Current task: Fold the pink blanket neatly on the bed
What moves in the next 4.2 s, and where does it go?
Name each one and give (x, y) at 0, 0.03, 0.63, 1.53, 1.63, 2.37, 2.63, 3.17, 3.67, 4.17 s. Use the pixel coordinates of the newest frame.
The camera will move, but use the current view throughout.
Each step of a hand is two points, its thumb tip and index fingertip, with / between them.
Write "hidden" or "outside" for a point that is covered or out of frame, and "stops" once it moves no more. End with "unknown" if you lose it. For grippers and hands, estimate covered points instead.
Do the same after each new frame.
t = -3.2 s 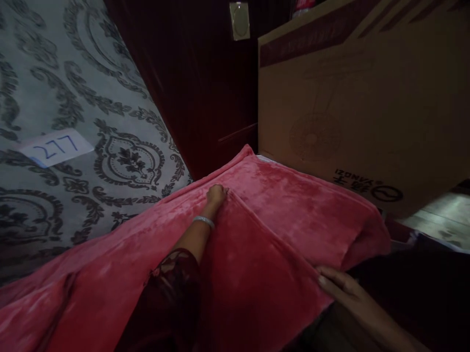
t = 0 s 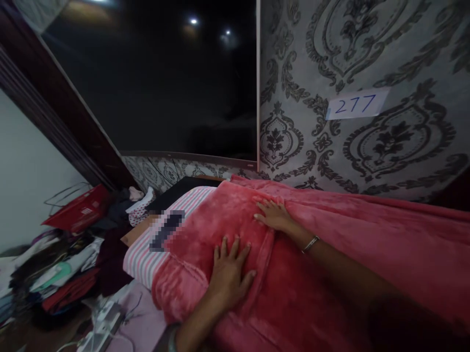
pink fleece blanket: (301, 274) (301, 274) (292, 255) (291, 263) (305, 263) (305, 263) (305, 263) (305, 263) (305, 263) (315, 249)
left hand: (250, 264)/(249, 241) (248, 256)/(248, 237) (230, 197)/(231, 189) (225, 193)/(223, 187) (228, 200)/(228, 193) (203, 216)/(203, 203) (211, 249)/(214, 227) (223, 233)/(223, 220) (264, 227)/(264, 213) (306, 238)/(306, 217)
right hand: (254, 212)/(257, 201) (254, 209)/(256, 199) (249, 211)/(255, 198) (249, 210)/(255, 197) (248, 210)/(255, 197) (231, 254)/(239, 224) (220, 307)/(219, 262) outside/(250, 310) outside/(463, 297) outside

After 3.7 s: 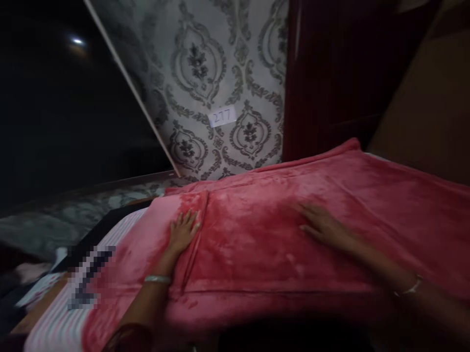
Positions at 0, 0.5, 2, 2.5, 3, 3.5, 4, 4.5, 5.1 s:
pink fleece blanket: (246, 235) (245, 223) (229, 238) (232, 237) (223, 241) (219, 244) (218, 242) (215, 246) (214, 244)
left hand: (196, 225)/(195, 213) (222, 216)/(220, 202) (245, 252)/(233, 237) (243, 276)/(236, 268) (214, 268)/(212, 279) (198, 277)/(198, 267) (204, 281)/(199, 265) (196, 281)/(196, 263) (284, 295)/(286, 256)
right hand: (298, 223)/(289, 208) (384, 229)/(384, 224) (257, 205)/(250, 203) (239, 189)/(236, 186) (234, 176)/(238, 178) (222, 187)/(227, 187) (215, 188)/(220, 190) (237, 179)/(234, 177) (259, 189)/(261, 192)

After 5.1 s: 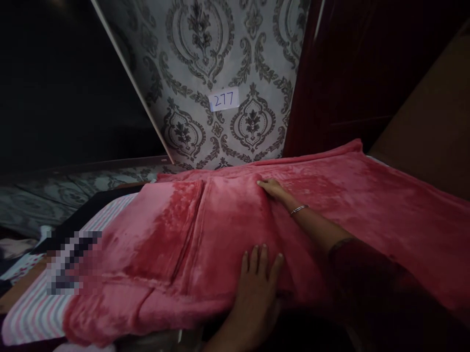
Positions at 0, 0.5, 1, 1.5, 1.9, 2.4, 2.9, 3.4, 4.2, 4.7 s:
pink fleece blanket: (206, 233) (197, 236) (218, 240) (250, 235) (235, 238) (206, 241) (200, 238) (194, 238) (220, 239) (224, 237)
left hand: (272, 291)/(278, 255) (263, 283)/(271, 255) (334, 279)/(336, 230) (236, 237)/(241, 222) (141, 271)/(143, 255) (140, 287)/(142, 259) (133, 282)/(139, 266) (123, 281)/(123, 272) (175, 290)/(180, 265) (204, 285)/(216, 256)
right hand: (256, 183)/(258, 187) (248, 187)/(249, 184) unknown

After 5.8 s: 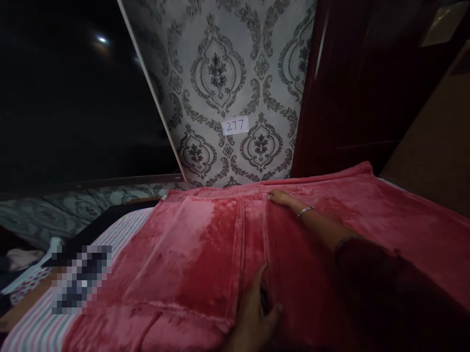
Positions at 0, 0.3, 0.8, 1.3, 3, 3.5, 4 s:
left hand: (276, 308)/(266, 265) (266, 318)/(272, 279) (307, 323)/(296, 270) (309, 335)/(297, 283) (287, 222)/(277, 209) stops
right hand: (265, 197)/(267, 199) (263, 193)/(266, 197) (260, 206)/(259, 195) (259, 207)/(259, 197) unknown

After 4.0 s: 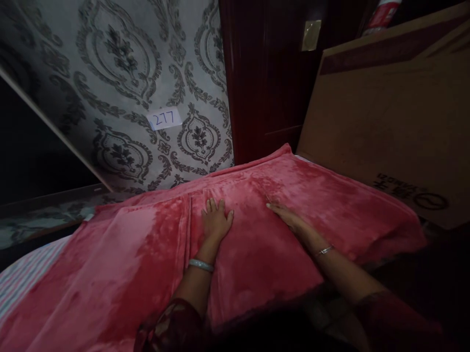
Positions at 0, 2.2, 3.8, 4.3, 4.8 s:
left hand: (230, 212)/(221, 201) (220, 242)/(204, 222) (208, 195)/(204, 191) (205, 194)/(198, 190) (209, 194)/(203, 193)
right hand: (266, 205)/(259, 209) (279, 221)/(272, 227) (252, 188)/(253, 190) (255, 190)/(257, 195) (257, 192)/(258, 197)

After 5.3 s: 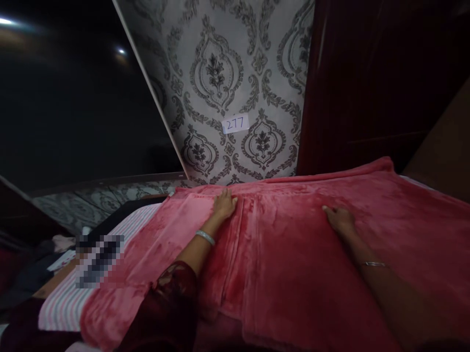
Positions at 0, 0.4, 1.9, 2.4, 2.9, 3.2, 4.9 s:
pink fleece blanket: (239, 256) (241, 254) hidden (197, 270) (217, 254) (204, 250) (207, 153)
left hand: (235, 199)/(233, 191) (248, 208)/(243, 199) (239, 260)/(243, 239) (139, 245)/(162, 240) unknown

